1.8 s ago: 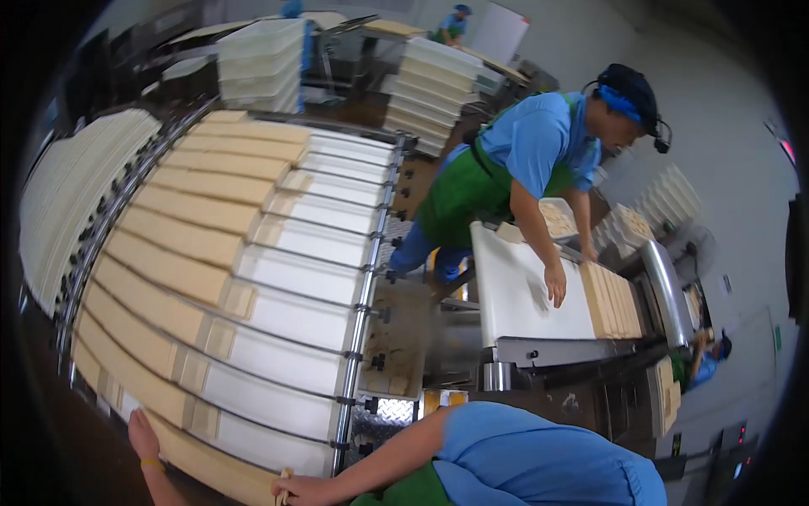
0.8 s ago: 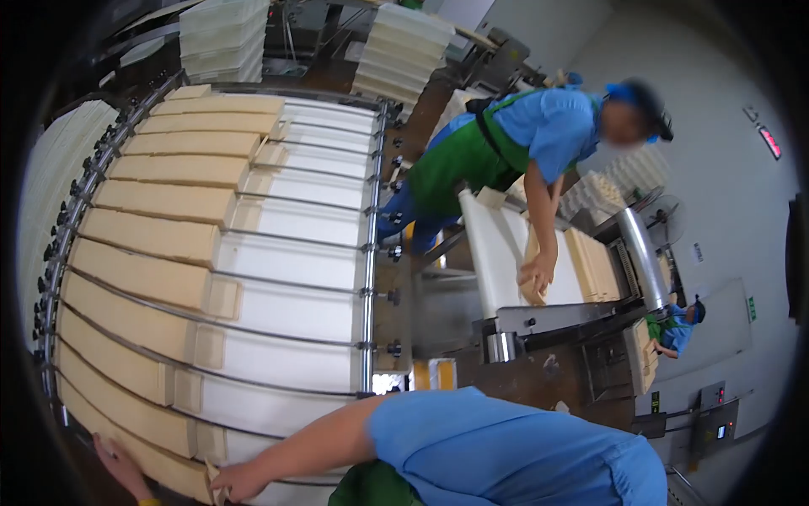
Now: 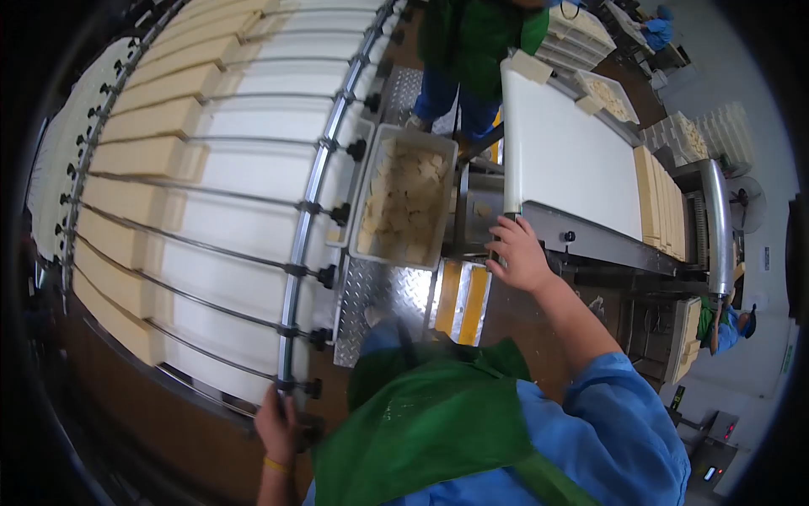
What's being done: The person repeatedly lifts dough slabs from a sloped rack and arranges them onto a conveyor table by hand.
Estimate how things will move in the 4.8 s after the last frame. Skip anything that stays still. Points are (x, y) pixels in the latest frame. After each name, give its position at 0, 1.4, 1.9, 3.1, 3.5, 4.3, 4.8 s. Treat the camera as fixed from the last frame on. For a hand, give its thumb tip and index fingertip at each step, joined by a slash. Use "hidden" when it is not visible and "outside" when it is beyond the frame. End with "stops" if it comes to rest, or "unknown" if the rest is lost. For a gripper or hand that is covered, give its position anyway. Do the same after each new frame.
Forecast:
left hand: (288, 397)/(275, 382) (259, 386)/(247, 388) (254, 383)/(243, 387) (272, 393)/(262, 405) (281, 396)/(272, 409) (276, 392)/(261, 398) (256, 391)/(260, 401)
right hand: (493, 264)/(491, 246) (498, 272)/(498, 261) (494, 269)/(494, 257) (492, 267)/(492, 261) (490, 270)/(495, 263) (607, 234)/(609, 226) (596, 233)/(599, 222)

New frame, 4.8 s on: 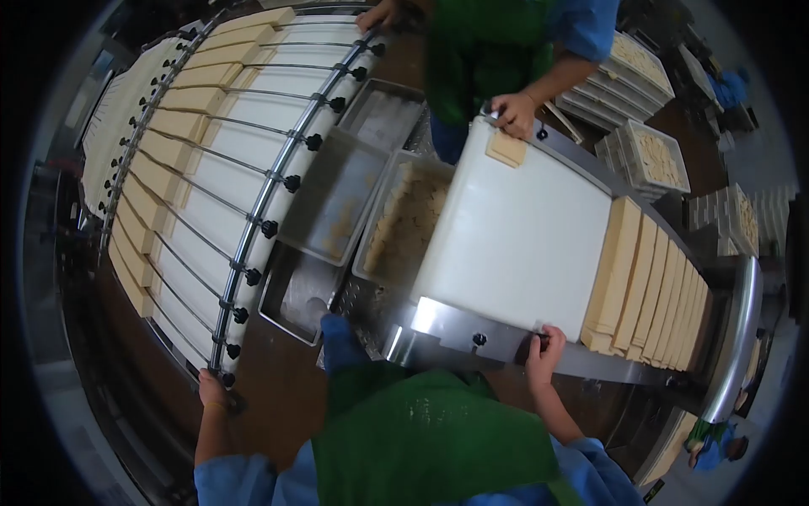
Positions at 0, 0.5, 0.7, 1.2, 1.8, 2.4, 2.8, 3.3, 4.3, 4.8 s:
long dough slab: (611, 272) (611, 272) (612, 276) (613, 273) (579, 263) (368, 226) (221, 230) (196, 214) (178, 198) (178, 198)
long dough slab: hidden hidden hidden hidden hidden hidden hidden hidden (609, 268) (625, 275)
small dough offcut: hidden hidden hidden hidden hidden hidden (283, 247) (251, 232) (392, 239) hidden
left hand: (206, 368)/(210, 375) (218, 360)/(217, 362) (225, 376)/(219, 376) (574, 271)/(584, 270) (586, 200)/(579, 166) (291, 172)/(276, 170) (182, 192)/(185, 198) (175, 192)/(164, 188) (270, 143)/(267, 124) (604, 236)/(611, 227)
right hand: (537, 339)/(545, 328) (590, 354)/(597, 354) (588, 337)/(600, 338) (578, 334)/(604, 337) (567, 327)/(592, 312) (436, 286)/(458, 246) (261, 262)/(264, 250) (227, 240)/(229, 234) (414, 298)/(416, 288) (591, 337)/(600, 336)

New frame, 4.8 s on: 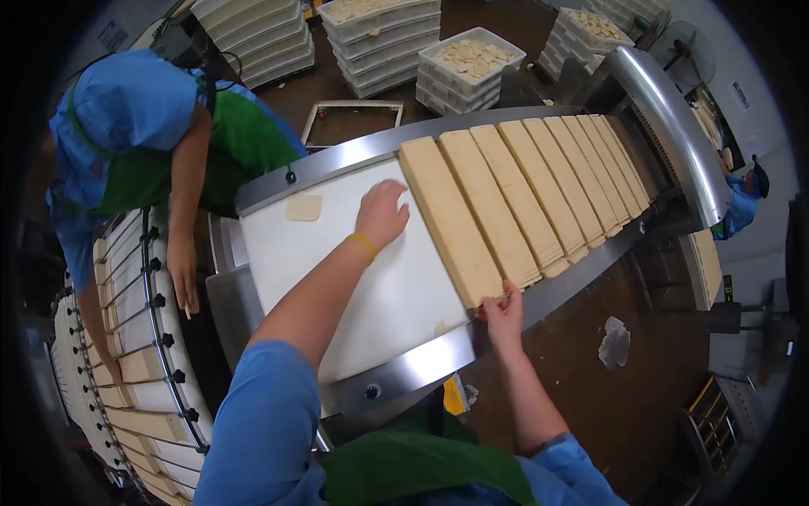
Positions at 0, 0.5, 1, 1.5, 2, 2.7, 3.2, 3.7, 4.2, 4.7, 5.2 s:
long dough slab: (453, 221) (426, 245) (274, 351) (183, 467) (164, 459) (151, 452) stops
long dough slab: hidden hidden hidden hidden hidden (333, 303) (459, 219) (460, 236) (292, 341) (186, 496) (171, 482)
small dough offcut: hidden hidden hidden hidden hidden hidden hidden hidden hidden (225, 485) (201, 488)
small dough offcut: hidden hidden (341, 311) (175, 470) (157, 474) (184, 413) hidden hidden hidden hidden hidden
left hand: (404, 205)/(404, 190) (393, 188)/(360, 170) (240, 338)/(219, 336) (156, 454)/(161, 452) (146, 449)/(145, 449) (170, 407)/(169, 404) (379, 230)/(377, 224) (436, 175)/(407, 157) (263, 331)/(234, 327) (164, 477)/(169, 475) (151, 462)/(154, 464)
right hand: (485, 298)/(502, 283) (454, 314)/(468, 292) (369, 352)/(361, 308) (218, 465)/(210, 453) (185, 464)/(181, 459) (289, 406)/(285, 392) (505, 287)/(519, 280) (495, 296)/(504, 282) (394, 338)/(395, 289) (231, 493)/(225, 487) (199, 488)/(199, 483)

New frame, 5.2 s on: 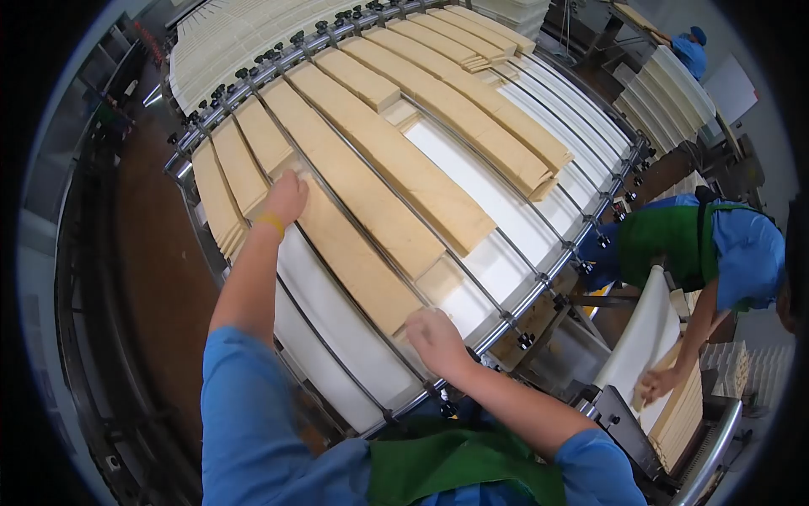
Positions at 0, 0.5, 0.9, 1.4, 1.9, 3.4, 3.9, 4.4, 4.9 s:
long dough slab: (354, 259) (327, 213) stops
long dough slab: hidden hidden (678, 395) (678, 395) (675, 394) (520, 321) (334, 314) (298, 271) (237, 231)
small dough offcut: (411, 331) (410, 320) (583, 347) hidden hidden hidden hidden hidden hidden
small dough offcut: hidden hidden hidden hidden hidden hidden (402, 403) (352, 337) (611, 345)
left hand: (302, 177)/(295, 181) (299, 205)/(295, 197) (299, 259)/(299, 254) (389, 264)/(391, 258) (669, 360)/(672, 360) (499, 267)/(483, 262) (282, 231)/(277, 241) (265, 210)/(263, 206) (568, 307)/(569, 305)
right hand: (410, 329)/(411, 322) (421, 322)/(415, 325) (598, 343)/(586, 349) (579, 382)/(577, 376) (651, 435)/(650, 437) (606, 378)/(614, 354) (403, 412)/(394, 396) (358, 349)/(354, 342) (598, 391)/(593, 387)

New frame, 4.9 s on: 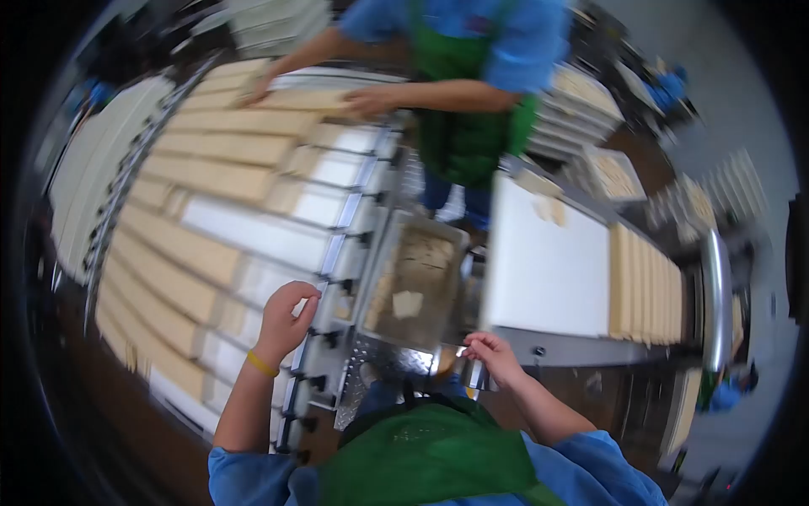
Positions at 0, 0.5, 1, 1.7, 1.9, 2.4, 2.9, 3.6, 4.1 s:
long dough slab: (619, 281) (627, 279) (634, 285) (503, 248) (361, 233) (227, 225) (230, 225) (199, 198) (199, 198)
small dough offcut: hidden hidden hidden hidden hidden (245, 233) (241, 234) (222, 212) (415, 275)
left hand: (314, 298)/(316, 295) (594, 264)/(592, 261) (624, 254)/(617, 231) (455, 224)/(425, 207) (270, 191)/(266, 196) (181, 191)/(181, 198) (176, 190)/(173, 198) (197, 194)/(192, 187) (396, 250)/(394, 251)
right hand: (473, 342)/(468, 339) (616, 333)/(621, 334) (614, 332)/(621, 328) (536, 292)/(552, 260) (449, 267)/(451, 237) (269, 238)/(267, 240) (269, 238)/(266, 240) (246, 230)/(245, 231) (475, 318)/(470, 306)

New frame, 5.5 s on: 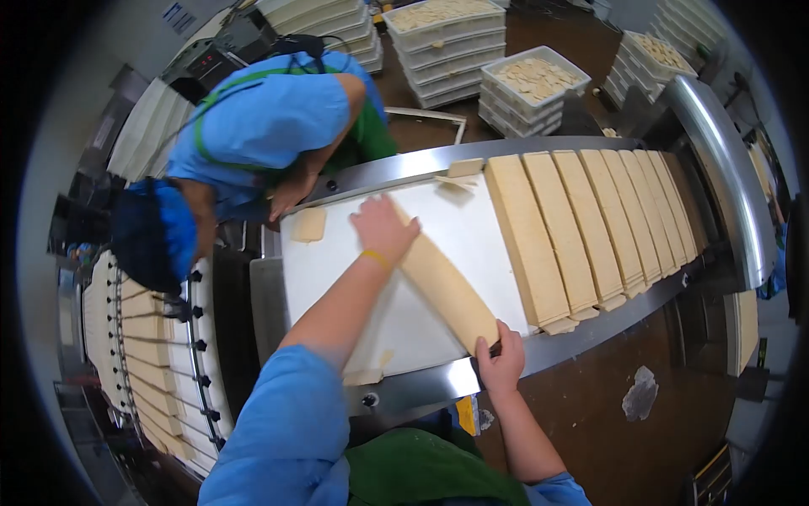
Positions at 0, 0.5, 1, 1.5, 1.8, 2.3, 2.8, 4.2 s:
long dough slab: (442, 281) (282, 357) (186, 474) (182, 479) (175, 472) (166, 469) (153, 458) hidden
small dough offcut: hidden hidden (224, 468) (228, 486) (217, 483) (208, 480) (199, 471) hidden
left hand: (413, 221)/(382, 197) (261, 347)/(241, 341) (174, 464)/(180, 463) (167, 453)/(173, 455) (165, 444)/(170, 446) (165, 449)/(163, 448) (181, 451)/(182, 449) (434, 232)/(434, 216)
right hand: (480, 341)/(500, 321) (384, 350)/(376, 310) (227, 472)/(212, 454) (227, 489)/(221, 474) (215, 485)/(213, 474) (207, 480)/(207, 476) (194, 466)/(199, 467) (490, 335)/(518, 325)

